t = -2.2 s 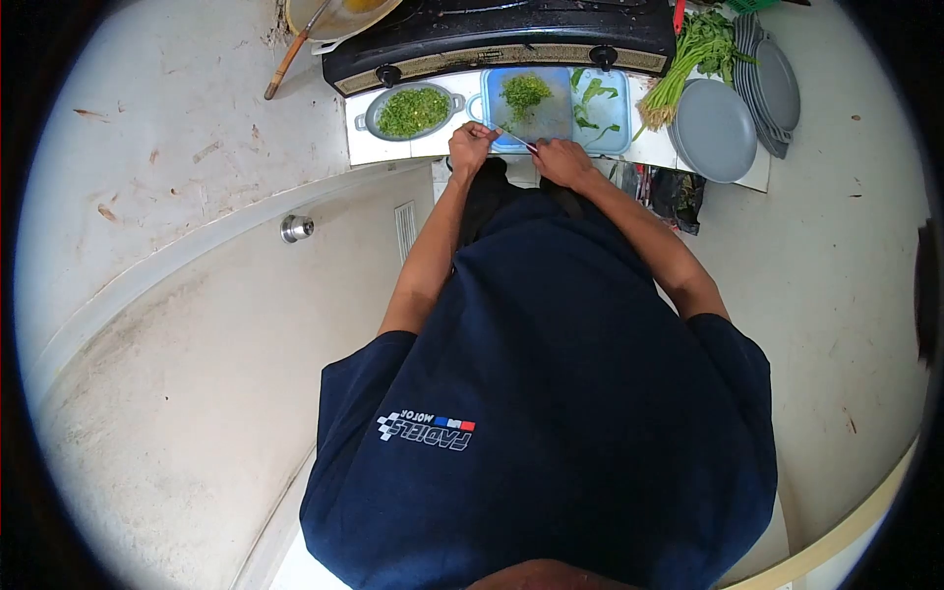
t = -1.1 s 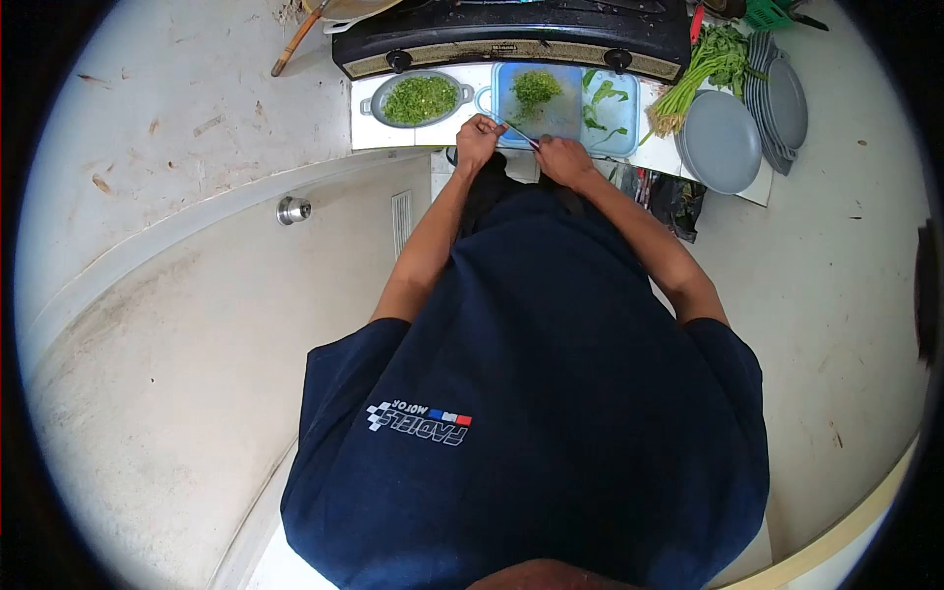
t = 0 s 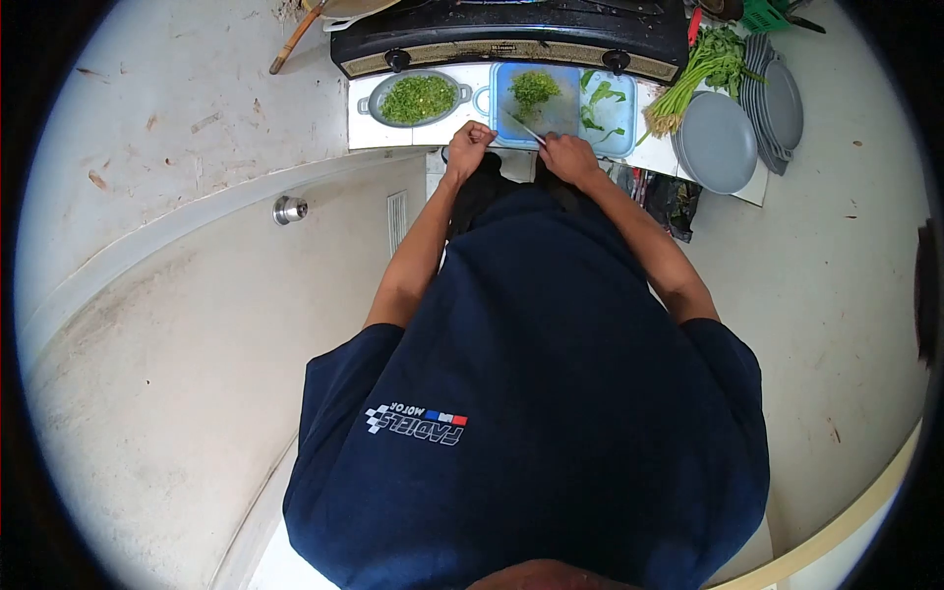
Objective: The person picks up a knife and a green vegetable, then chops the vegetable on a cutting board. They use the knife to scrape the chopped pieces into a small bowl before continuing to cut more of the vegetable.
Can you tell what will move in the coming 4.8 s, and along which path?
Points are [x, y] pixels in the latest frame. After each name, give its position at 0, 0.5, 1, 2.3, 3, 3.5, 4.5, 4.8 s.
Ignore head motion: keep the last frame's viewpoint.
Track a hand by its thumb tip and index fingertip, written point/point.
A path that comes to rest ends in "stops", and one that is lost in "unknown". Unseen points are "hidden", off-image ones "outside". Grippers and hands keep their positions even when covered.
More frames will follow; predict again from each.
red-handled kitchen knife: [533, 133] [541, 118] [543, 120] [543, 111] [536, 116] [525, 131] [616, 196] [632, 200]
left hand: [496, 135]/[490, 135] [513, 120]/[514, 98] [530, 130]/[537, 106] [498, 125]/[500, 101] [507, 117]/[528, 94] [502, 107]/[516, 86] [591, 116]/[605, 107] [592, 107]/[598, 104]
right hand: [541, 148]/[553, 145] [548, 132]/[565, 130] [554, 136]/[569, 133] [559, 126]/[573, 124] [541, 131]/[554, 131] [524, 160]/[536, 165] [606, 208]/[608, 211] [620, 213]/[621, 216]

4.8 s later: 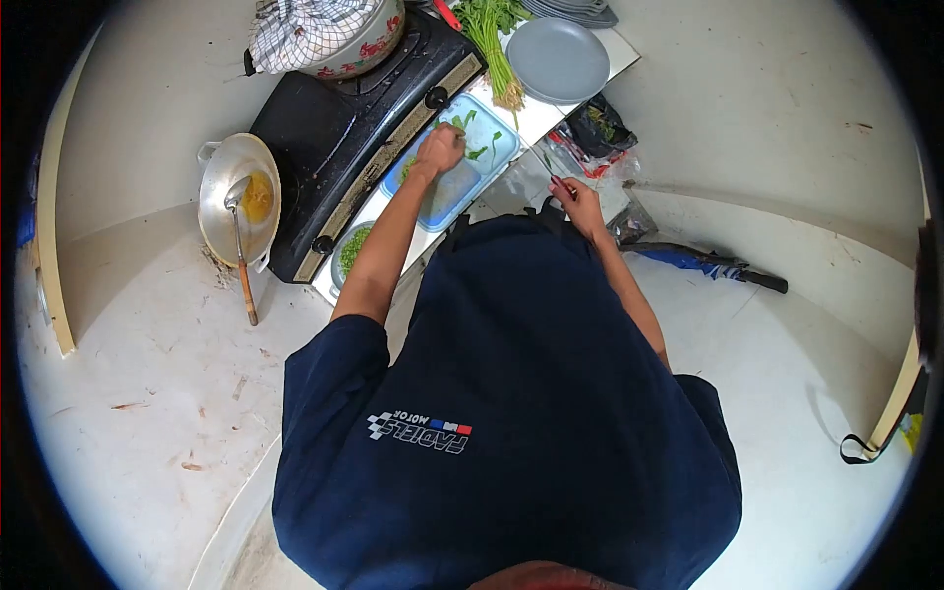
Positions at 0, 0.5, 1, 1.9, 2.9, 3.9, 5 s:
red-handled kitchen knife: [550, 170] [546, 155] [542, 158] [553, 163] [554, 160] [504, 84] [459, 105]
leafy green vegetable sprigs: [460, 125] [464, 121] [461, 131] [463, 124] [466, 126] [490, 138] [476, 164]
left hand: [459, 144]/[462, 137] [460, 134]/[468, 119] [458, 136]/[466, 130] [461, 134]/[465, 128] [460, 134]/[467, 131] [493, 126]/[490, 121] [466, 155]/[479, 154]
right hand: [552, 188]/[557, 188] [547, 172]/[552, 172] [541, 170]/[548, 171] [547, 176]/[553, 176] [548, 171]/[553, 171] [517, 124]/[515, 125] [468, 145]/[472, 144]

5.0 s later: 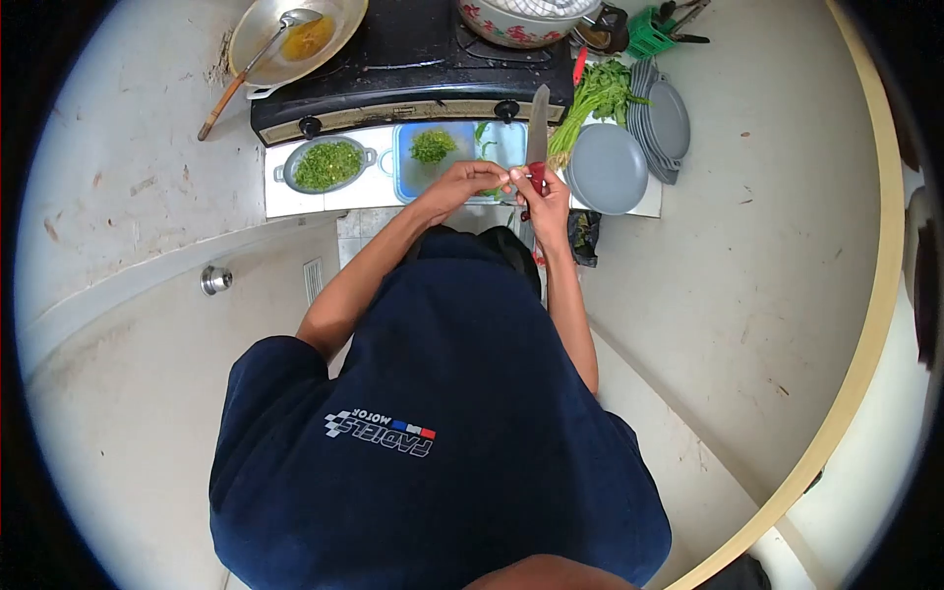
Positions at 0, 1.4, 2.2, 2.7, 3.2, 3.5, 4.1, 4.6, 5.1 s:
red-handled kitchen knife: [538, 140] [446, 192] [440, 191] [439, 188] [428, 184] stops
leafy green vegetable sprigs: [499, 187] [413, 174] [411, 176] [411, 174] [409, 180] stops
left hand: [503, 176]/[510, 184] [413, 181]/[413, 176] stops
right hand: [514, 172]/[515, 173] [456, 208]/[465, 208] [448, 210]/[461, 208] [447, 208]/[462, 208] [436, 204]/[449, 203] stops

